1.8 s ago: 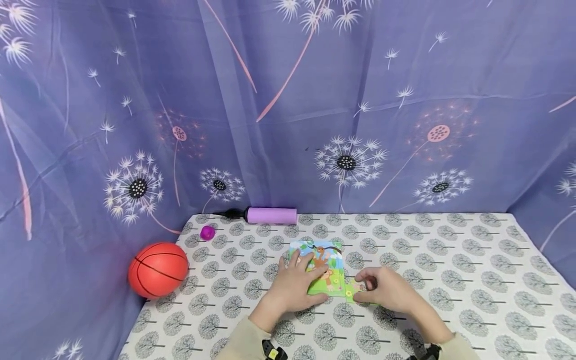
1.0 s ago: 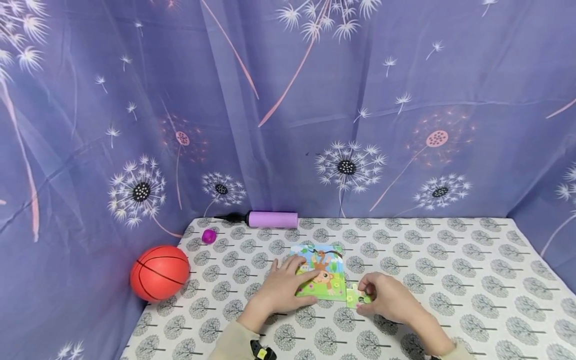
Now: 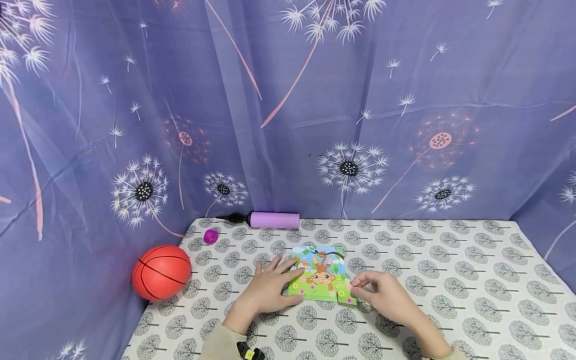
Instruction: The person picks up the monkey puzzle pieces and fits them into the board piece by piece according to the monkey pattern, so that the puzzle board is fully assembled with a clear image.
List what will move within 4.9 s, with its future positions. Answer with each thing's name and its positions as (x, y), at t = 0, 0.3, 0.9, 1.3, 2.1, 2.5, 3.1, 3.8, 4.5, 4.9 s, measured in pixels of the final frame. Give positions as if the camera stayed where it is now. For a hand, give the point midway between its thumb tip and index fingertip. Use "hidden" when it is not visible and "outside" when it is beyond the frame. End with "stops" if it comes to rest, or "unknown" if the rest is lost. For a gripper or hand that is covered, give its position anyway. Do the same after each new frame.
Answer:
green puzzle corner piece with yellow flower: (346, 293) (330, 285) (303, 283) (300, 286) stops
green puzzle edge piece with monkey face: hidden hidden (381, 303) (381, 303) (381, 303) (381, 303) (381, 303) (381, 303) (380, 302) (364, 290)
right hand: (354, 291) (338, 282) (311, 279) (307, 280) (317, 277) (345, 276) (377, 294) (382, 303) (385, 297) (372, 285)

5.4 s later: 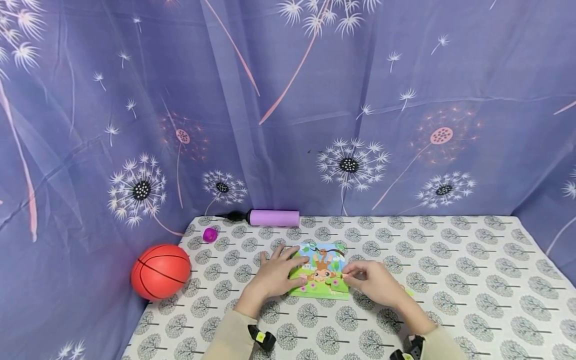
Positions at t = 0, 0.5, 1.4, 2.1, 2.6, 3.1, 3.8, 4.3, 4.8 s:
green puzzle edge piece with monkey face: (337, 284) (319, 285) stops
right hand: (346, 279) (328, 279) (323, 279) (324, 279) (332, 280) (366, 278) (406, 300) stops

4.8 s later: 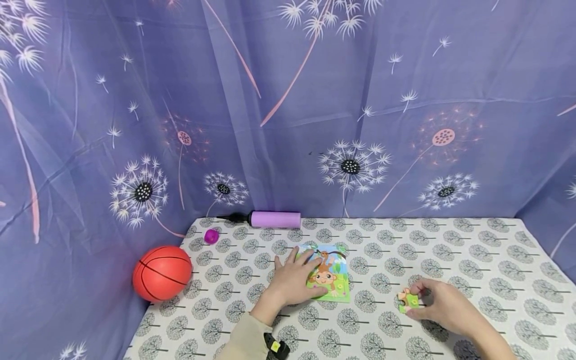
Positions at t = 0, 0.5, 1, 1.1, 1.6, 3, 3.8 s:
green puzzle corner piece with monkey arm: (408, 301) (404, 302) (382, 291) (374, 289) (344, 286) (340, 289) (339, 290)
right hand: (411, 306) (410, 294) (385, 281) (378, 280) (353, 281) (341, 283) (347, 277)

